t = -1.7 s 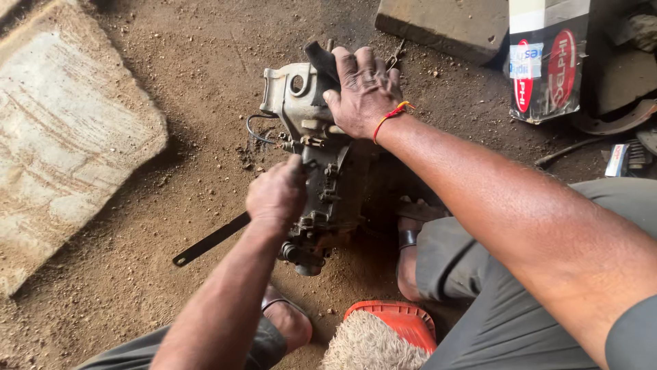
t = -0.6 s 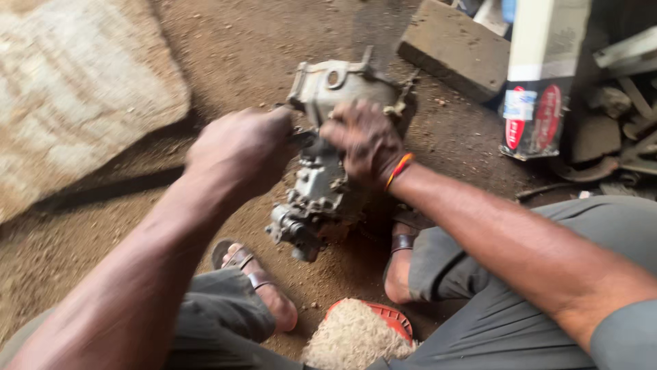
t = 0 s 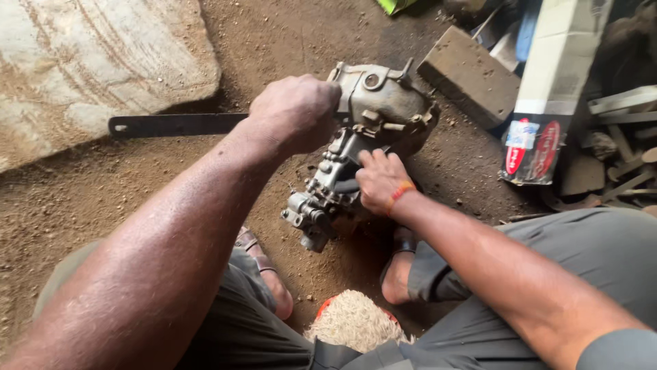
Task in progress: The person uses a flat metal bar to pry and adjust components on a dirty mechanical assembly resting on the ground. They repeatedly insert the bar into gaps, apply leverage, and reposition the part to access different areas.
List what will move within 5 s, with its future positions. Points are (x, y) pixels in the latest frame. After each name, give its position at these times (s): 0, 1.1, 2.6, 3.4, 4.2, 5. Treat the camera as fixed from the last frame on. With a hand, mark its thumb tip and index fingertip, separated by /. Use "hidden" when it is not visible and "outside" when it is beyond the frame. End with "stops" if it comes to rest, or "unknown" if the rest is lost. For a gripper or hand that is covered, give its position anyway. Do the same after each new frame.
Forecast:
flat metal bar (saw blade): (221, 124) (241, 126) (241, 140) (230, 134) (232, 139) (231, 141)
dark cloth rag: (349, 183) (353, 176) (363, 182) (391, 166) (363, 198) (380, 171)
left hand: (327, 117)/(324, 115) (342, 134)/(335, 135) (334, 153)/(327, 150) (326, 148)/(317, 152) (324, 153)/(322, 152) (329, 152)/(321, 151)
right hand: (369, 192)/(369, 188) (350, 202)/(346, 180) (354, 208)/(343, 183) (389, 166)/(394, 165) (363, 166)/(362, 163) (387, 143)/(391, 135)

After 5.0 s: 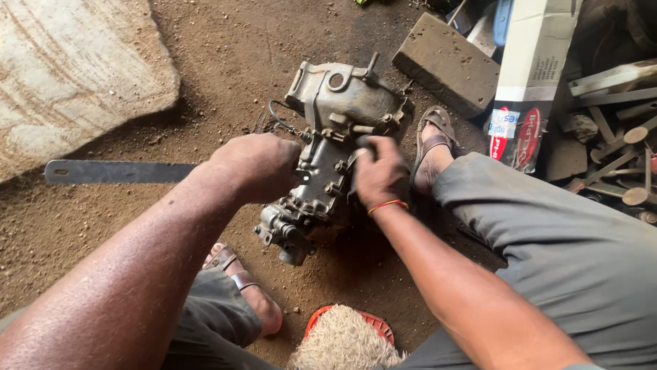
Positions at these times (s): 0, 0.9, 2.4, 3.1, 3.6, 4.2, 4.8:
dark cloth rag: (356, 180) (350, 197) (315, 198) (382, 240) (356, 192) (326, 219) (349, 194)
left hand: (292, 173)/(285, 171) (286, 174)/(280, 174) (288, 176)/(284, 174) (276, 172)/(278, 172) (283, 173)/(281, 171) stops
right hand: (362, 150)/(366, 139) (364, 178)/(360, 171) (326, 171)/(323, 158) (350, 203)/(348, 200) (325, 211)/(311, 194) (330, 204)/(318, 198) (335, 222)/(319, 192)

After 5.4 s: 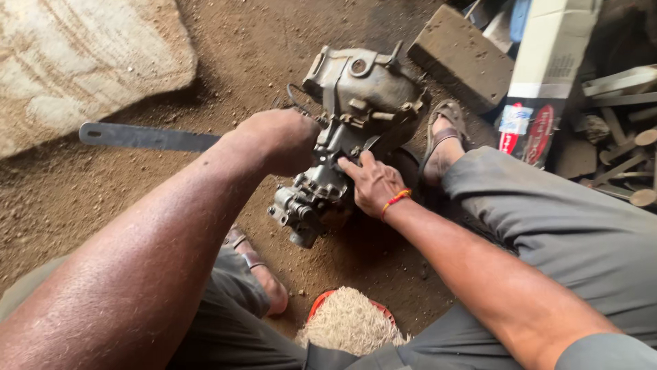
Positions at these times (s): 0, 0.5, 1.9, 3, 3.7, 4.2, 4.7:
flat metal bar (saw blade): (202, 142) (202, 145) (214, 151) (329, 175) (317, 166) (384, 168) (442, 169)
dark cloth rag: (351, 173) (361, 183) (361, 202) (327, 224) (299, 209) stops
left hand: (303, 156)/(302, 154) (300, 156)/(298, 158) (301, 153)/(302, 155) (318, 180)/(323, 169) (339, 152)/(319, 165) (288, 178)/(285, 176) (290, 176)/(289, 178)
right hand: (361, 178)/(343, 163) (373, 174)/(358, 162) (372, 169)/(357, 149) (312, 198)/(310, 200) (388, 139)/(376, 143) (378, 170)/(376, 160) (364, 163)/(368, 165)

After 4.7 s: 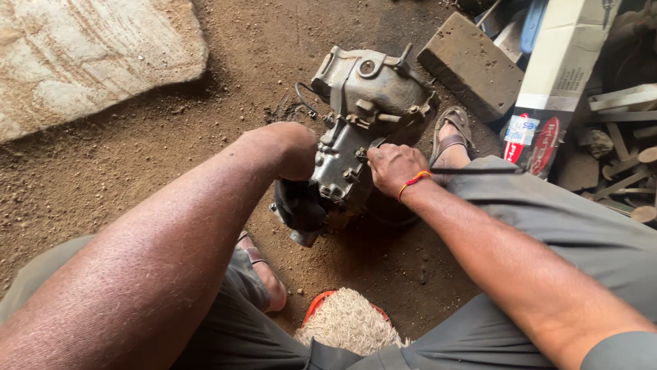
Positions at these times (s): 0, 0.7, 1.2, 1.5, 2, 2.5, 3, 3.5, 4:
flat metal bar (saw blade): (450, 171) (445, 169) (346, 163) (440, 188) (442, 189) (444, 192) (439, 196) (437, 185) (437, 185)
right hand: (372, 161)/(376, 163) (373, 172)/(374, 170) (355, 166)/(357, 165) (369, 168)/(375, 169) (367, 169)/(373, 171) (368, 166)/(371, 167) (364, 167)/(370, 169) (369, 162)/(374, 165) (373, 166)/(377, 168)

